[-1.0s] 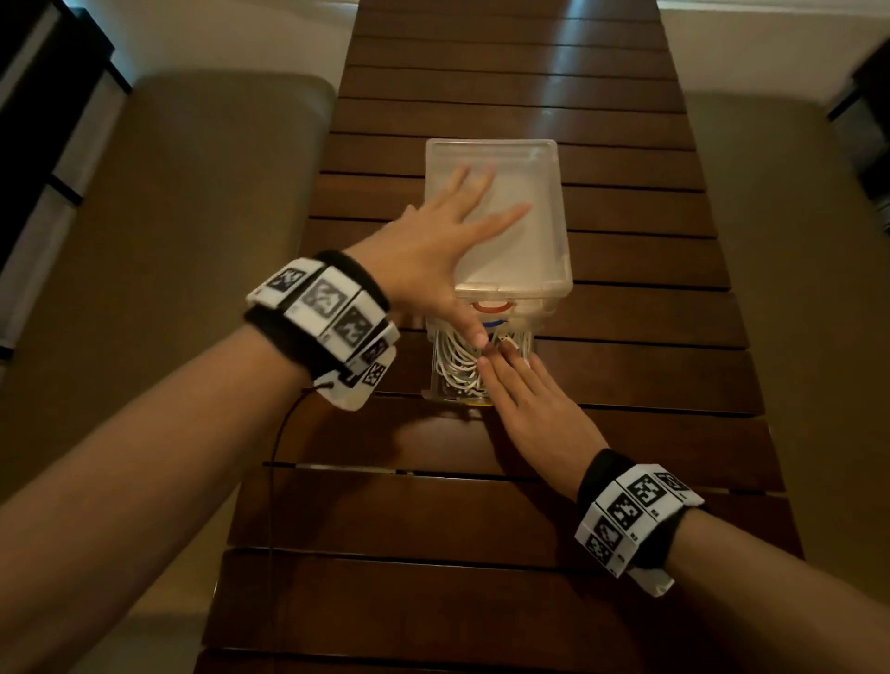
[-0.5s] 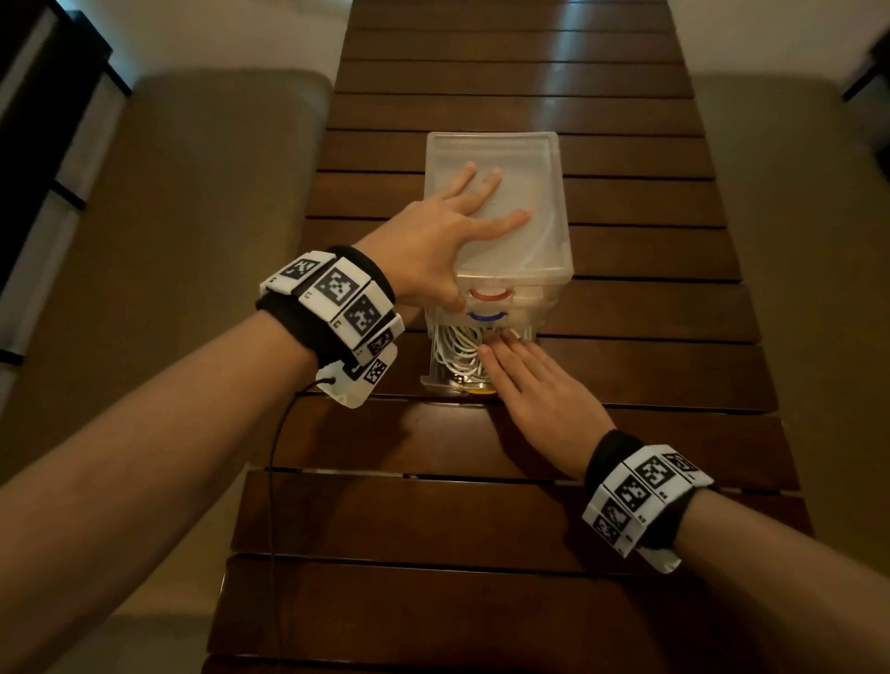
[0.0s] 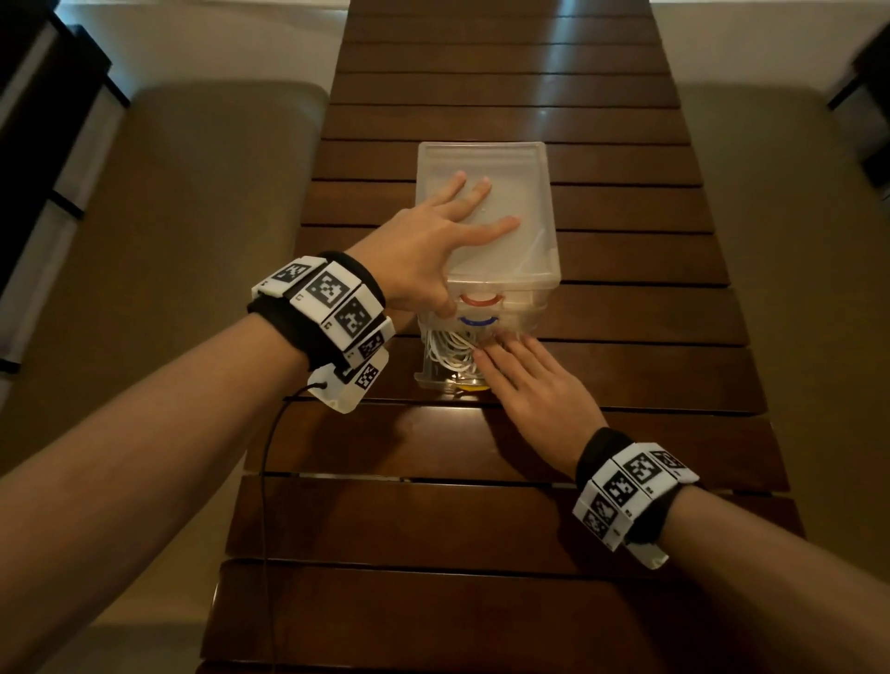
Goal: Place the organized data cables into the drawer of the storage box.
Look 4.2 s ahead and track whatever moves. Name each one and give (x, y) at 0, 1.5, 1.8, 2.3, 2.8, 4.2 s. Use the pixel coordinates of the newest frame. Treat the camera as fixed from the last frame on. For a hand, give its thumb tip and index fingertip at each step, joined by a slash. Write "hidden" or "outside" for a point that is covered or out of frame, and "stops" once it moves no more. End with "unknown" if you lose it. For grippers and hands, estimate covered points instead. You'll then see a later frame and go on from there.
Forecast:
clear plastic drawer with yellow handle: (469, 377) (473, 361) (474, 367) (476, 366) (478, 366) (483, 356)
bundle of coiled white data cables: (456, 353) (467, 345) (476, 350) (477, 353) (471, 354) hidden
left hand: (453, 310)/(513, 210) (453, 312)/(513, 213) (453, 317)/(512, 218) (462, 325)/(517, 226) (463, 371)/(423, 308) (464, 359)/(434, 290)
right hand: (505, 385)/(483, 351) (498, 370)/(508, 336) (494, 379)/(545, 317) (491, 375)/(523, 301) (497, 349)/(525, 305) (517, 365)/(532, 315)

